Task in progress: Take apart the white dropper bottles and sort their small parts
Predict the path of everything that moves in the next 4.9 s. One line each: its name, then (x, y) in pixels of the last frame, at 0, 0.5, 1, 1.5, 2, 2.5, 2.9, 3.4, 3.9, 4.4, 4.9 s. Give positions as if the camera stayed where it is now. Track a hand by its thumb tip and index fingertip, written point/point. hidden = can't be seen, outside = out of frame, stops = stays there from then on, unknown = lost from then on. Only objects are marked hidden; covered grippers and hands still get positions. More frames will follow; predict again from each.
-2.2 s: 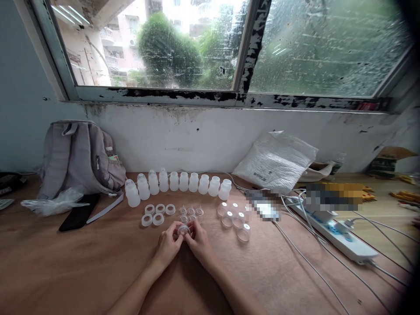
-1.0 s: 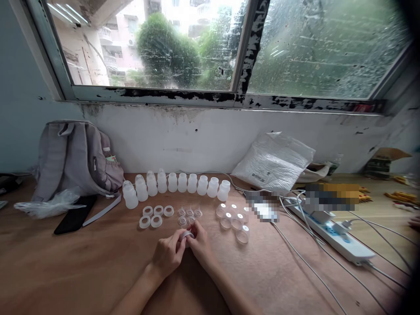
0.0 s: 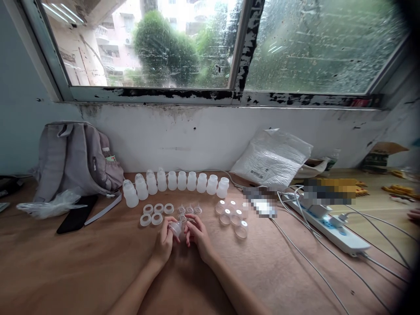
frosted white bottle: (172, 180) (172, 180) (172, 180) (174, 180) (170, 188) (178, 224) (183, 224) (184, 226) (181, 228) (181, 235) (182, 231)
white screw ring: (176, 230) (178, 230) (177, 229) (191, 216) (188, 217) (191, 214) (195, 213) (194, 220) (193, 223) (194, 228) (193, 226)
clear silicone nipple: (181, 225) (182, 227) (182, 227) (196, 215) (193, 215) (196, 213) (199, 213) (199, 218) (198, 220) (199, 227) (199, 225)
left hand: (174, 226)/(178, 225) (174, 222)/(179, 219) (171, 218)/(177, 218) (173, 181)/(174, 173) (171, 189)/(169, 187) (178, 223)/(177, 212) (186, 231)/(183, 210) (184, 234)/(185, 217) (184, 237)/(185, 219) (185, 240)/(186, 224) (182, 238)/(187, 221)
right hand: (188, 223)/(185, 217) (185, 224)/(185, 226) (187, 224)/(189, 233) (199, 213)/(199, 223) (197, 213)/(198, 223) (199, 212)/(198, 220) (202, 212)/(201, 216) (203, 214)/(203, 216) (200, 222)/(197, 216) (198, 223)/(199, 227) (200, 222)/(198, 220)

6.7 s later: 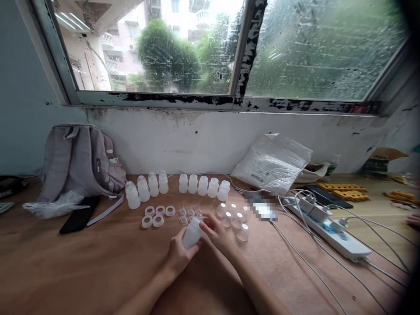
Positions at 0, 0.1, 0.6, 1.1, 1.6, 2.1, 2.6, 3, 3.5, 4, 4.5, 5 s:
frosted white bottle: (191, 236) (187, 231) (188, 231) (188, 232) (191, 237) (191, 236) (192, 238) (192, 241) (194, 245) (188, 248) (188, 250) (190, 242)
white screw ring: (197, 224) (191, 218) (192, 219) (194, 221) (198, 226) (199, 226) (200, 227) (201, 230) (204, 235) (201, 247) (201, 250) (203, 238)
clear silicone nipple: (199, 219) (194, 211) (195, 212) (197, 215) (202, 220) (203, 221) (204, 222) (206, 224) (210, 232) (208, 247) (208, 251) (209, 235)
clear dome cap: (226, 220) (226, 220) (213, 224) (211, 212) (206, 217) (204, 219) (204, 220) (207, 224) (210, 231) (209, 247) (208, 250) (209, 235)
left hand: (200, 243)/(196, 236) (196, 237)/(192, 233) (195, 237)/(190, 230) (195, 240)/(191, 231) (197, 246)/(195, 231) (197, 247)/(196, 235) (198, 247)/(196, 239) (198, 251)/(197, 238) (198, 258)/(200, 239) (190, 262)/(190, 241) (189, 264)/(191, 244) (195, 253)/(193, 237)
right hand: (201, 222)/(200, 218) (209, 216)/(209, 211) (214, 220)/(210, 213) (212, 215)/(216, 206) (206, 219)/(209, 212) (207, 219)/(208, 213) (205, 220)/(207, 215) (207, 224)/(209, 220) (218, 217)/(217, 228) (203, 223)/(199, 238) (201, 226)/(200, 241) (212, 215)/(208, 226)

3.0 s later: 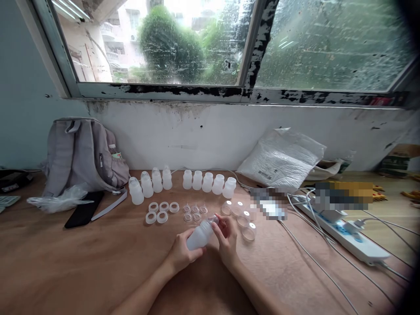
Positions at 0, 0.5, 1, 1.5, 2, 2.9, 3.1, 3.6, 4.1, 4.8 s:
frosted white bottle: (198, 238) (199, 242) (193, 246) (193, 247) (195, 240) (193, 230) (190, 227) (178, 175) (177, 181) (176, 180)
white screw ring: (207, 227) (210, 233) (207, 246) (207, 249) (208, 236) (194, 218) (194, 213) (178, 166) (177, 169) (176, 172)
clear silicone nipple: (212, 222) (216, 230) (215, 246) (214, 249) (216, 234) (194, 211) (195, 206) hidden hidden (176, 167)
clear dome cap: (213, 222) (217, 230) (215, 246) (215, 249) (216, 234) (195, 212) (195, 207) (179, 162) (178, 165) (176, 168)
left hand: (204, 249)/(203, 236) (204, 257)/(206, 237) (195, 260)/(196, 239) (194, 262)/(196, 241) (201, 251)/(198, 235) (194, 222)/(187, 205) (201, 213)/(197, 205) (181, 165)/(178, 160) (179, 170)/(178, 165) (166, 222)/(168, 212)
right hand: (213, 222)/(216, 218) (225, 215)/(224, 226) (210, 221)/(205, 236) (207, 224)/(206, 239) (218, 213)/(214, 224) (212, 216)/(210, 224) (213, 214)/(211, 222) (213, 213)/(209, 220) (212, 211)/(209, 220) (203, 221)/(201, 214)

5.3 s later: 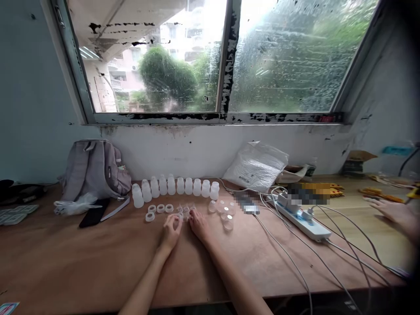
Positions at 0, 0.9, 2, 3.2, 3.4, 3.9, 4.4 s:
white screw ring: (176, 222) (182, 222) (182, 215) stops
left hand: (181, 221)/(179, 221) (180, 218)/(182, 215) (182, 218)/(185, 211) (182, 214)/(184, 216) stops
right hand: (192, 218)/(189, 216) (187, 234)/(180, 222) (185, 215)/(182, 214) (184, 214)/(183, 218) (184, 214)/(183, 217) (185, 218)/(183, 215) (184, 214)/(184, 218)

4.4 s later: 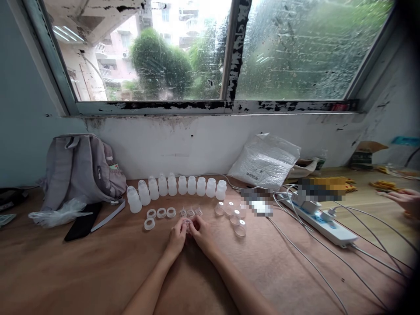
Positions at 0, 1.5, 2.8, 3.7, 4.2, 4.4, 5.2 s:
frosted white bottle: (182, 186) (182, 186) (180, 194) (183, 223) (185, 224) (185, 225) (185, 233)
white screw ring: (186, 224) (188, 230) (170, 215) (175, 214) stops
clear silicone nipple: (187, 223) (190, 224) (167, 210) (171, 209) (174, 211) stops
left hand: (186, 223)/(191, 222) (188, 221)/(191, 229) (168, 212)/(173, 212) (171, 210)/(175, 208) (175, 215)/(178, 209) (178, 215)/(178, 210) (172, 211)/(179, 210)
right hand: (190, 222)/(190, 226) (192, 216)/(194, 225) (181, 190)/(183, 190) (182, 231)/(182, 218) (184, 232)/(184, 217) (184, 233)/(184, 218) (179, 232)/(178, 226)

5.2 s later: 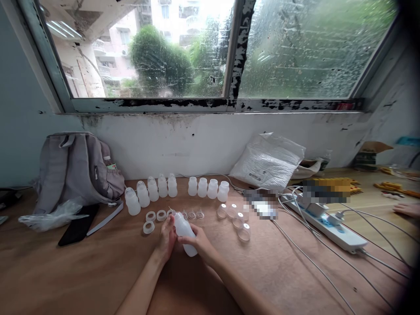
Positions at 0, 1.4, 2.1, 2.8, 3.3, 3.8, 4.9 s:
frosted white bottle: (186, 238) (186, 232) (187, 229) (191, 238) (189, 242) (186, 237) (182, 258)
white screw ring: (178, 220) (178, 222) (179, 220) (181, 220) (180, 227) (181, 228) (175, 237)
clear silicone nipple: (175, 214) hidden hidden (177, 212) hidden hidden (172, 228)
left hand: (173, 215)/(180, 214) (179, 219)/(177, 221) (178, 219)/(184, 217) (178, 218)/(182, 217) (178, 219)/(183, 216) (181, 220)/(185, 218) (180, 237)/(181, 235)
right hand: (180, 237)/(179, 230) (185, 239)/(185, 223) (187, 238)/(187, 223) (184, 235)/(182, 232) (184, 241)/(182, 236) (183, 247)/(184, 233) (175, 263)/(173, 252)

